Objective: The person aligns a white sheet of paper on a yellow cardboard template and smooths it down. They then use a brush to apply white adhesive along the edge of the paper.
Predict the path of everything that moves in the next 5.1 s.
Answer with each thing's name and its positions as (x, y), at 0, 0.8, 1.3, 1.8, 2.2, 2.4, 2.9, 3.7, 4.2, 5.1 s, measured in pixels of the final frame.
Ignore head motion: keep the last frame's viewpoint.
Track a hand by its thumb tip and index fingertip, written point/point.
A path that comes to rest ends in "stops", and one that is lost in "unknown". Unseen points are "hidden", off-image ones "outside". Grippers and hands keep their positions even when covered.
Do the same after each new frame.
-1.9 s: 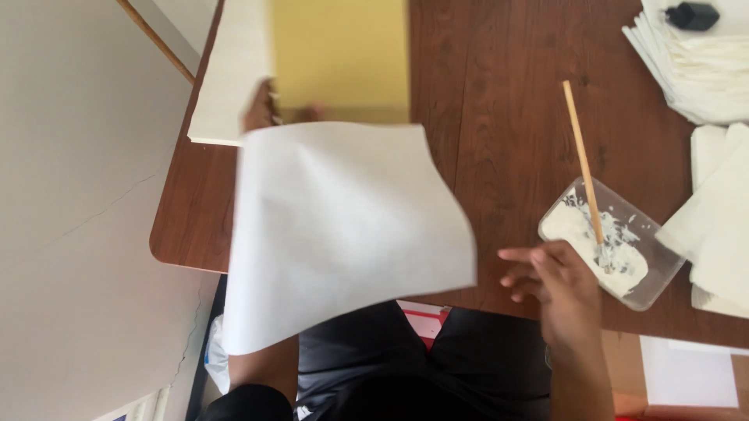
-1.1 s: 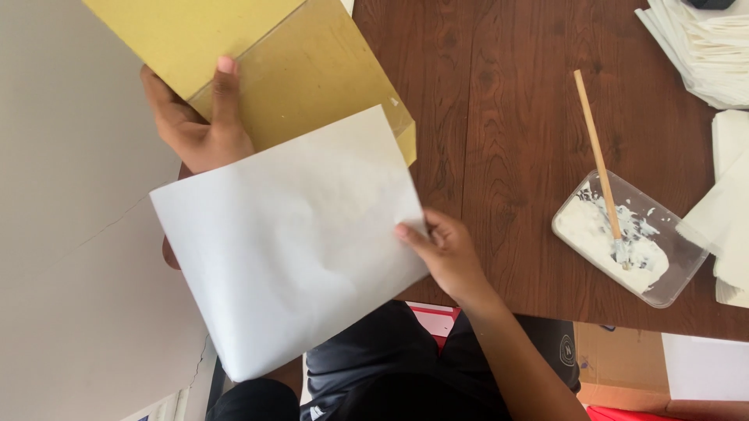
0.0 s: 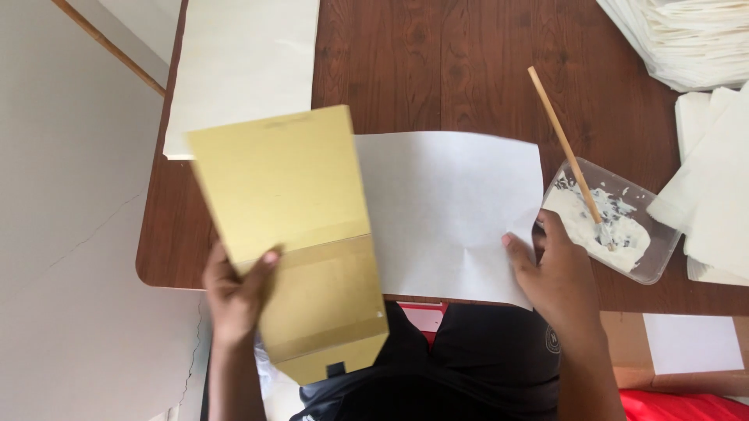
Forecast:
yellow cardboard template: (304, 242) (325, 226) (328, 229) (338, 238) (378, 213) (423, 177) (474, 151) (465, 149) (464, 153) (459, 154)
white sheet of paper: (427, 216) (439, 212) (439, 212) (461, 230) (611, 416) (611, 416) (364, 221) (346, 206) (358, 200) (371, 200)
clear plastic glue tub with brush: (609, 220) (584, 178) (611, 143) stops
left hand: (271, 254)/(253, 231) (299, 224)/(285, 207) (303, 225)/(290, 211) (315, 226)/(299, 223) (351, 205)/(330, 193) (364, 175)/(340, 154) (337, 215)/(306, 180) (317, 202)/(306, 183) (315, 197)/(302, 182) (326, 216)/(301, 180)
right hand: (508, 237)/(532, 222) (557, 213)/(632, 121) (489, 231)/(490, 202) (497, 276)/(492, 246) (499, 225)/(493, 187) (491, 188)/(498, 143) (528, 156)/(524, 146) (508, 155)/(507, 150) (511, 160)/(504, 151) (496, 182)/(487, 169)

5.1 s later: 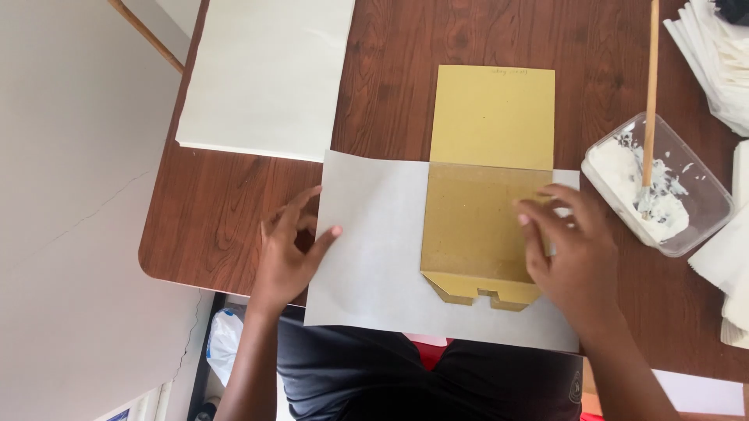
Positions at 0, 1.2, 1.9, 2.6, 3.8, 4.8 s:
yellow cardboard template: (490, 181) (495, 178) (499, 152) (498, 155) (510, 157) (529, 170)
white sheet of paper: (398, 248) (448, 237) (508, 220) (530, 256) (544, 281) (531, 294)
left hand: (339, 231)/(317, 190) (433, 281)/(437, 281) (551, 298)/(566, 275) (444, 212)/(425, 188) (436, 208)/(420, 177) (433, 219)/(444, 216)
right hand: (528, 218)/(520, 202) (477, 272)/(468, 213) (533, 199)/(540, 179) (530, 216)/(561, 186) (562, 205)/(560, 194) (601, 219)/(576, 209)

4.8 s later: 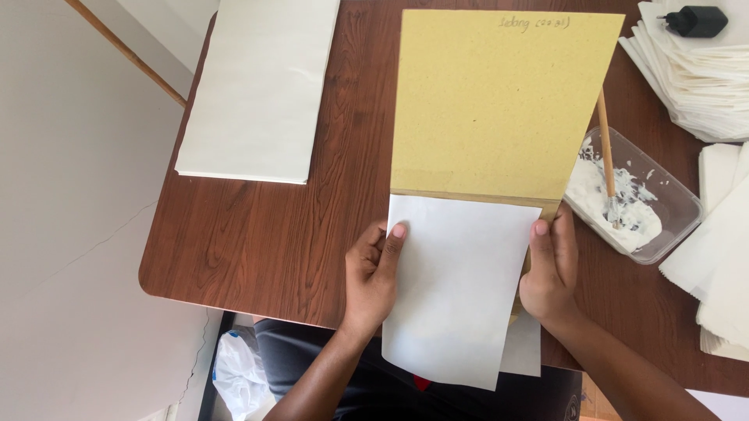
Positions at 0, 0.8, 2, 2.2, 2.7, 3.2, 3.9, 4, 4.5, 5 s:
yellow cardboard template: (477, 181) (470, 187) (460, 194) (453, 186) (451, 191) (449, 195) (428, 191) (424, 186) (433, 154) (434, 153)
white sheet of paper: (454, 290) (452, 290) (454, 300) (452, 291) (453, 297) (450, 300) (425, 295) (422, 290) (425, 253) (433, 255)
left hand: (394, 230)/(407, 227) (391, 229)/(400, 239) (431, 212)/(414, 227) (428, 208)/(410, 223) (430, 212)/(412, 223) (432, 215)/(412, 222) (417, 211)/(400, 213) (412, 206)/(395, 208) (390, 169)/(360, 169) (392, 198)/(397, 174)
right hand: (543, 223)/(524, 216) (521, 230)/(524, 226) (520, 223)/(518, 233) (502, 230)/(505, 235) (510, 229)/(501, 230) (508, 221)/(499, 228) (474, 222)/(483, 233) (469, 214)/(481, 227) (472, 179)/(487, 195) (468, 172)/(491, 186)

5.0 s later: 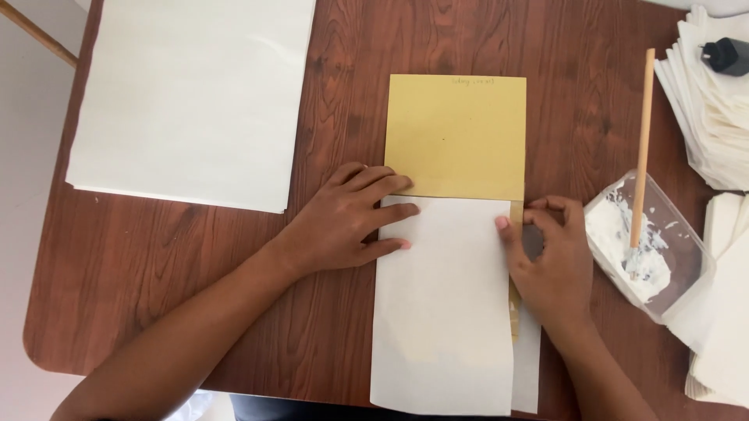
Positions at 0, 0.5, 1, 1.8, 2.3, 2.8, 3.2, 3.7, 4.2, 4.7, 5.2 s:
white sheet of paper: (444, 304) (446, 300) (446, 300) (446, 300) (446, 300) (446, 300) (446, 300) (446, 300) (446, 300) (447, 298) (448, 289)
left hand: (405, 244)/(413, 213) (412, 234)/(411, 206) (395, 234)/(404, 206) (395, 227)/(405, 204) (394, 217)/(404, 203) (394, 222)/(401, 201) (395, 221)/(405, 200) (393, 218)/(405, 205) (395, 234)/(400, 207) (389, 227)/(392, 215) (389, 232)/(392, 216)
right hand: (499, 217)/(519, 232) (442, 269)/(443, 233) (431, 269)/(436, 220) (436, 267)/(440, 214) (459, 256)/(456, 234) (461, 265)/(463, 237) (464, 263)/(468, 241) (466, 265)/(477, 237) (476, 262)/(458, 227) (401, 334)/(368, 278) outside/(360, 347)

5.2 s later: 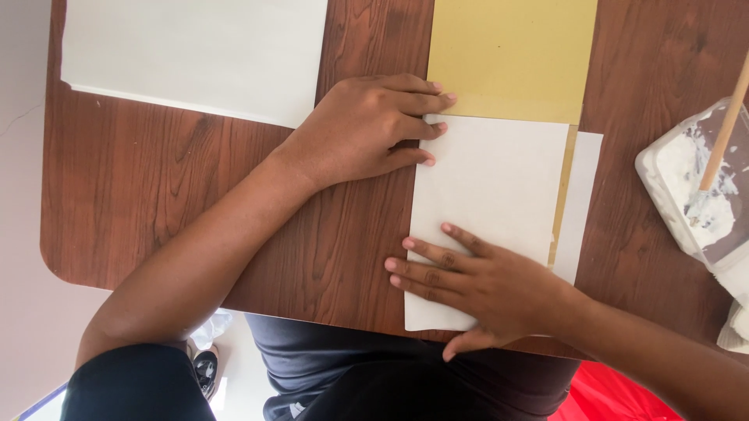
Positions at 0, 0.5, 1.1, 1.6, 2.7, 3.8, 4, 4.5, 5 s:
left hand: (432, 153)/(437, 134) (432, 156)/(439, 136) (430, 154)/(437, 136) (431, 156)/(438, 138) (433, 156)/(444, 136) (434, 157)/(443, 136) (435, 158)/(447, 133) (451, 176)/(450, 129) (446, 173)/(469, 129)
right hand: (440, 361)/(394, 274) outside/(399, 339) (449, 333)/(425, 236) outside/(414, 349) (439, 420)/(405, 344) (467, 414)/(449, 364) (440, 327)/(421, 272) (468, 365)/(455, 327) (547, 180)/(550, 146)

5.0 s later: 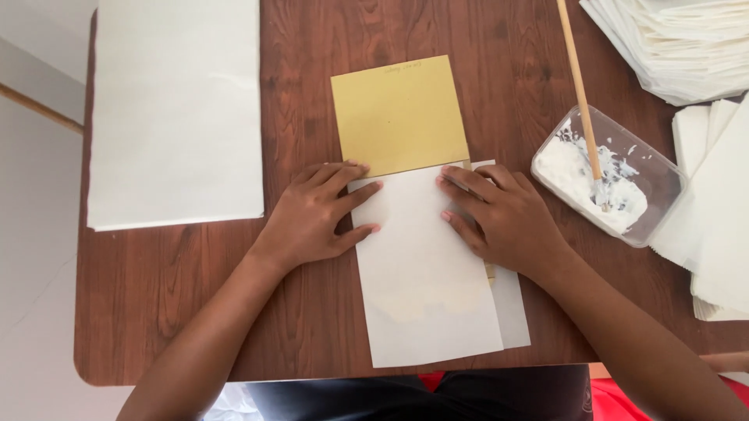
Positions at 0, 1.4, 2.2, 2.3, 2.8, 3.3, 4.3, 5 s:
yellow cardboard template: (406, 158) (409, 151) (409, 151) (409, 151) (408, 171) stops
white sheet of paper: (425, 265) (425, 269) (415, 270) (413, 271) (395, 286) stops
left hand: (372, 225)/(377, 188) (421, 234)/(429, 182) (417, 239)/(425, 188) (417, 239)/(425, 187) (412, 252)/(422, 203) (417, 260)/(433, 211) stops
right hand: (449, 210)/(442, 184) (493, 211)/(508, 194) (488, 213)/(497, 176) (485, 223)/(505, 177) (481, 238)/(486, 245) (501, 224)/(500, 239) (471, 259)/(481, 248) (453, 241)/(462, 256)

